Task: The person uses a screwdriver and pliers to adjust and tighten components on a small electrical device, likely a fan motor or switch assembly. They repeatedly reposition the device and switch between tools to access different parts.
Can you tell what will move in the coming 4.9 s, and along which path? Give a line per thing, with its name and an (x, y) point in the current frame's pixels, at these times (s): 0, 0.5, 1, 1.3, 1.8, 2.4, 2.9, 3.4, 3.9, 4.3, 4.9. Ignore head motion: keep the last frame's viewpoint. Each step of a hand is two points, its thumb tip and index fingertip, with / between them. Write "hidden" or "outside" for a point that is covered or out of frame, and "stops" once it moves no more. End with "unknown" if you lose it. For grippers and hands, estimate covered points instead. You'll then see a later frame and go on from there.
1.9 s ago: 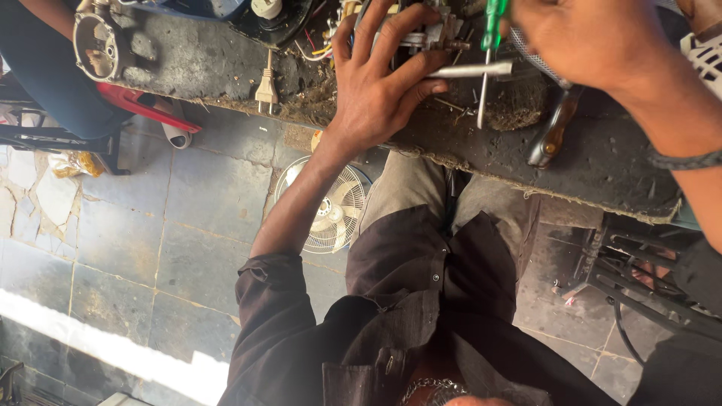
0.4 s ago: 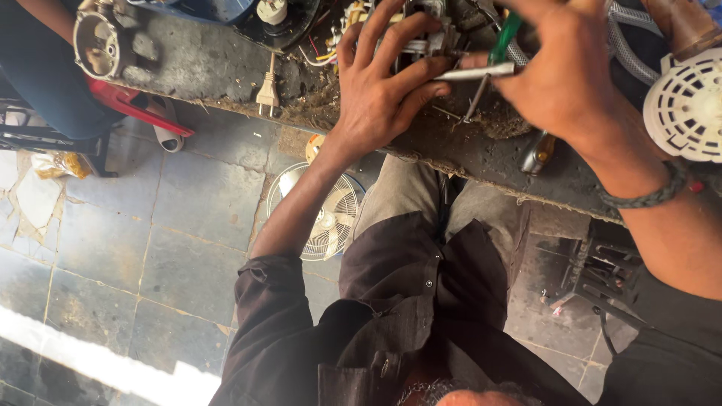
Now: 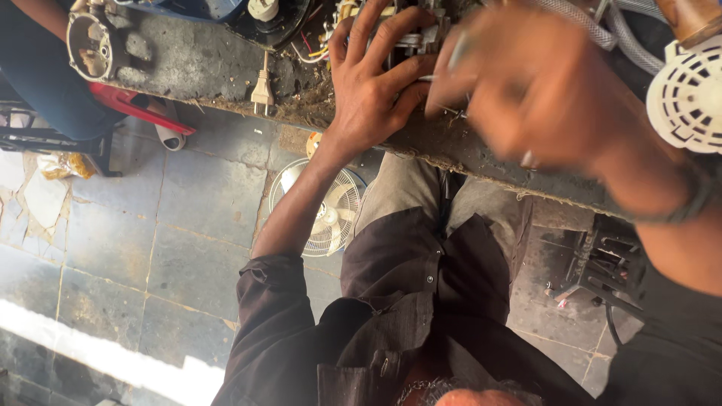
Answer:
green-handled screwdriver: (474, 100) (461, 150) hidden hidden hidden hidden hidden hidden hidden hidden hidden
metal tubular socket wrench: (429, 78) (466, 91) (466, 90) (467, 83) (461, 77) (453, 88) (443, 82) (448, 80) (441, 82) (516, 78) (414, 127)
electric motor body with wires: (389, 28) (385, 32) (381, 35) (387, 36) (385, 40) (386, 41) (382, 44) (376, 39) (379, 35) (378, 38) (374, 42)
metal motor end housing with shaft: (429, 32) (430, 40) (428, 40) (433, 40) (432, 42) (431, 46) (433, 50) (429, 48) (431, 44) (430, 47) (429, 40)
left hand: (428, 86)/(436, 61) (441, 91)/(444, 69) (437, 88)/(441, 66) (438, 88)/(439, 62) (436, 91)/(436, 62) (438, 90)/(434, 62) (430, 87)/(424, 30) (429, 82)/(424, 18) (430, 76)/(426, 13) (420, 93)/(431, 22) (406, 86)/(405, 18)
right hand: (474, 104)/(455, 109) (451, 184)/(459, 179) (536, 49)/(520, 39) (484, 87)/(477, 96) (481, 85)/(481, 77) (467, 100)/(468, 85) (467, 71)/(462, 84) (446, 82)/(455, 73) (445, 78)/(446, 75) (507, 72)/(508, 69) (423, 94)/(418, 74)

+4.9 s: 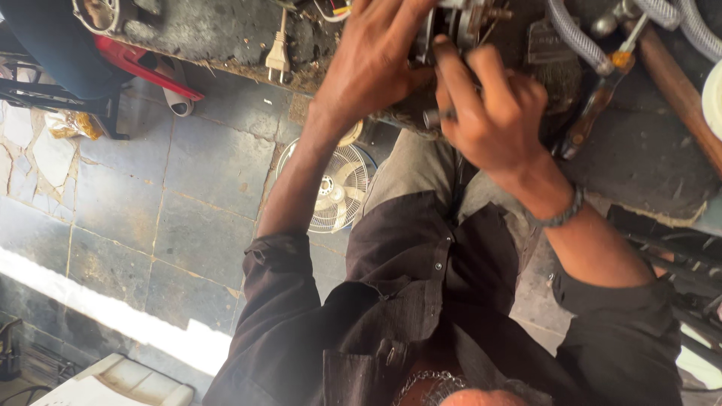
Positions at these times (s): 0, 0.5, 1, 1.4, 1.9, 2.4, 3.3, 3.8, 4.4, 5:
metal tubular socket wrench: (438, 116) (430, 113) (428, 104) (434, 105) (484, 89) (564, 60) (515, 49) (501, 58) (501, 52) (499, 60)
left hand: (432, 70)/outside (404, 68)/outside unknown
right hand: (450, 80)/(447, 57) (451, 66)/(448, 54) (453, 61)/(451, 51) (460, 63)/(457, 38) (478, 61)/(482, 58) (573, 43)/(571, 40) (522, 38)/(532, 33) (502, 58)/(504, 59) (504, 37)/(519, 18) (527, 43)/(517, 52)

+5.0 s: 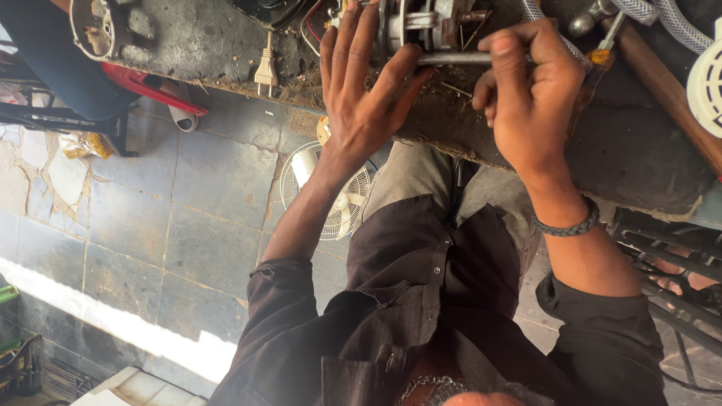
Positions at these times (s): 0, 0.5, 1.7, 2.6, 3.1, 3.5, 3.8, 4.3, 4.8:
metal tubular socket wrench: (474, 58) (546, 69) (561, 55) (487, 50) (479, 59) (484, 46) (472, 62) (468, 70) (524, 56)
left hand: (427, 73)/(410, 47) (423, 70)/(410, 51) (400, 70)/(424, 52) (402, 68)/(423, 44) (398, 67)/(400, 25) (379, 75)/(374, 14) (372, 78)/(389, 18) (372, 64)/(392, 24) (377, 63)/(396, 30)
right hand: (498, 39)/(492, 49) (542, 43)/(534, 59) (543, 16)/(517, 48) (481, 48)/(476, 47) (486, 50)/(488, 63) (489, 55)/(499, 50) (485, 57)/(482, 51) (478, 56)/(489, 50) (500, 63)/(508, 31)

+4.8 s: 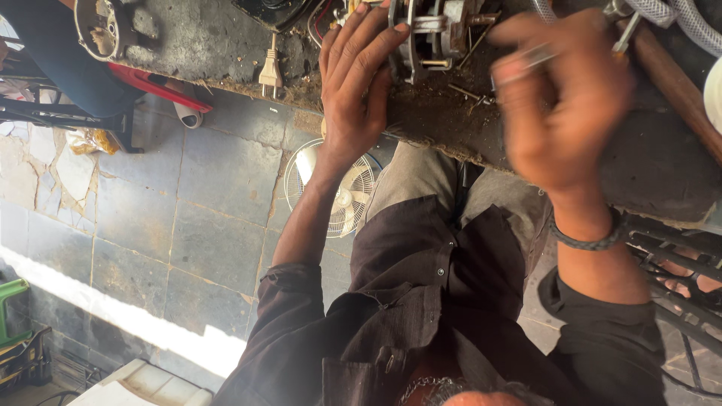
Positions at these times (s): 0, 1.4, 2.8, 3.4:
metal tubular socket wrench: (528, 60) hidden (636, 26) (635, 27)
metal motor end housing with shaft: (440, 30) (473, 24) (558, 11) (555, 18)
left hand: (379, 64)/(398, 31) (397, 59)/outside (506, 9)/outside (508, 31)/outside
right hand: (503, 67)/(511, 34) (507, 44)/(522, 28) (562, 44)/outside (566, 55)/(626, 23)

